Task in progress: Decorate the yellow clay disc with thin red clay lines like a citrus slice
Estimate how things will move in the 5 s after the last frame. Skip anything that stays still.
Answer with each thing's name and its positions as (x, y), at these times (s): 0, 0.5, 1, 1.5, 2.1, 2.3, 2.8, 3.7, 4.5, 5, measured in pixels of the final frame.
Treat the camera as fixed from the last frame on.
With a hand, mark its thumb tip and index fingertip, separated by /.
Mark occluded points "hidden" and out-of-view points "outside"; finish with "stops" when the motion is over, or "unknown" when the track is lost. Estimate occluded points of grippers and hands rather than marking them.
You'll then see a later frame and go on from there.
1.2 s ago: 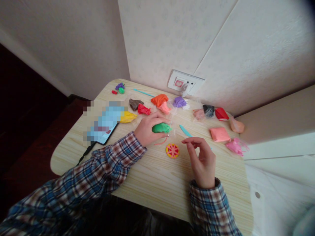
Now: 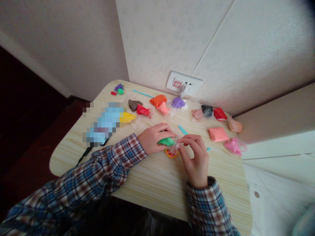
green clay in clear plastic bag: (167, 142) (167, 142) (167, 142) (165, 138) (164, 128) (161, 129) (157, 130) stops
left hand: (174, 146)/(177, 138) (173, 146)/(176, 138) (173, 146)/(177, 138) (172, 144)/(173, 135) (170, 133)/(172, 126) (172, 132)/(170, 128) (169, 130)/(167, 129) (169, 127)/(163, 125) stops
right hand: (180, 145)/(178, 144) (180, 145)/(178, 145) (180, 145)/(179, 146) (193, 141)/(191, 143) (203, 139)/(196, 138) (202, 139)/(195, 138) (198, 139)/(193, 139) (199, 139)/(193, 138) (190, 142)/(187, 145) (174, 147)/(175, 148)

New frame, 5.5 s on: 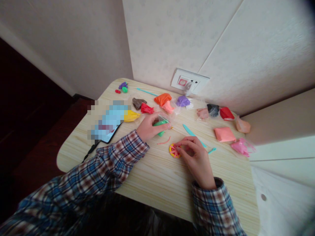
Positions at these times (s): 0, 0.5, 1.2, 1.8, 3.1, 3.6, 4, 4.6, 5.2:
green clay in clear plastic bag: (160, 127) (160, 127) (169, 139) (169, 141) (171, 143) (170, 141) (169, 137) (164, 131) (163, 131)
left hand: (173, 126)/(168, 123) (173, 125)/(168, 124) (179, 150)/(179, 139) (179, 150)/(182, 139) (182, 154)/(181, 145) (182, 152)/(182, 145) (180, 145)/(180, 140) (176, 135)/(174, 131) (176, 134)/(173, 129)
right hand: (176, 147)/(175, 146) (179, 146)/(175, 145) (190, 145)/(186, 144) (186, 145)/(184, 144) (184, 145)/(183, 147) (195, 140)/(193, 142) (203, 138)/(197, 138) (201, 141)/(197, 141) (202, 140)/(194, 139)

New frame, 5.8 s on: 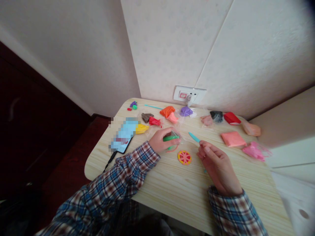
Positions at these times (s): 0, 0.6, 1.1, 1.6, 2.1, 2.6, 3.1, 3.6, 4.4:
right hand: (204, 147)/(200, 144) (204, 146)/(199, 146) (201, 148)/(197, 147) (201, 148)/(196, 151) (195, 151)/(194, 156) (190, 154)/(189, 157) (190, 159)/(187, 158) (189, 159)/(187, 157) (183, 156)/(180, 156)

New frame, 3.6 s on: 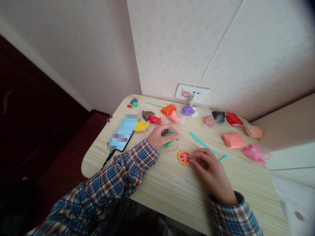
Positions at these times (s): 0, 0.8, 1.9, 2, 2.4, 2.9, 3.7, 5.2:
green clay in clear plastic bag: (169, 138) (169, 138) (169, 138) (169, 138) (169, 138) (163, 141) (155, 150) (159, 134)
left hand: (181, 138)/(178, 136) (180, 138)/(178, 137) (181, 138)/(178, 137) (181, 138)/(178, 136) (181, 137)/(177, 136) (177, 140)/(173, 139) (169, 151)/(168, 150) (173, 142)/(167, 129)
right hand: (189, 159)/(187, 158) (183, 155)/(180, 156) (183, 156)/(181, 157) (184, 155)/(181, 158) (202, 147)/(200, 147) (203, 147)/(202, 146) (187, 152)/(180, 152) (212, 146)/(211, 141)

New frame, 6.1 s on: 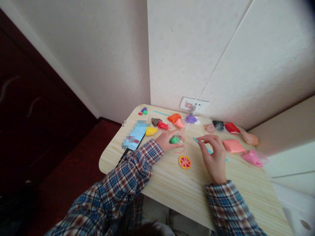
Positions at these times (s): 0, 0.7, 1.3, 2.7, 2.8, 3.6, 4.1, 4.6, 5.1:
green clay in clear plastic bag: (176, 139) (176, 145) (177, 145) (172, 136) (171, 135) (171, 137) stops
left hand: (185, 147)/(182, 140) (187, 152)/(183, 143) (187, 152)/(183, 144) (183, 141)/(177, 135) (182, 139)/(176, 134) (178, 131)/(178, 130) (179, 131)/(175, 132) (177, 129)/(173, 132) (177, 127)/(172, 130)
right hand: (201, 141)/(198, 140) (184, 143)/(182, 143) (183, 144)/(182, 144) (210, 139)/(208, 140) (210, 139)/(207, 143) (207, 141)/(202, 143) (204, 141)/(200, 145) (201, 142)/(197, 146) (202, 143)/(198, 149)

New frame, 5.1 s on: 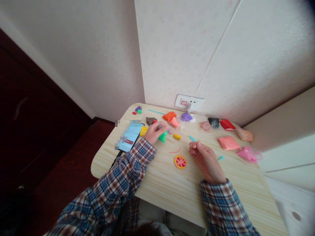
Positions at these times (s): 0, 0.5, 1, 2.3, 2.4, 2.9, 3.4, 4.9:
right hand: (197, 142)/(193, 148) (195, 142)/(192, 152) (190, 146)/(187, 148) (193, 153)/(194, 159) (192, 154)/(193, 159) (194, 156)/(193, 159) (192, 157)/(191, 159) (197, 154)/(196, 159)

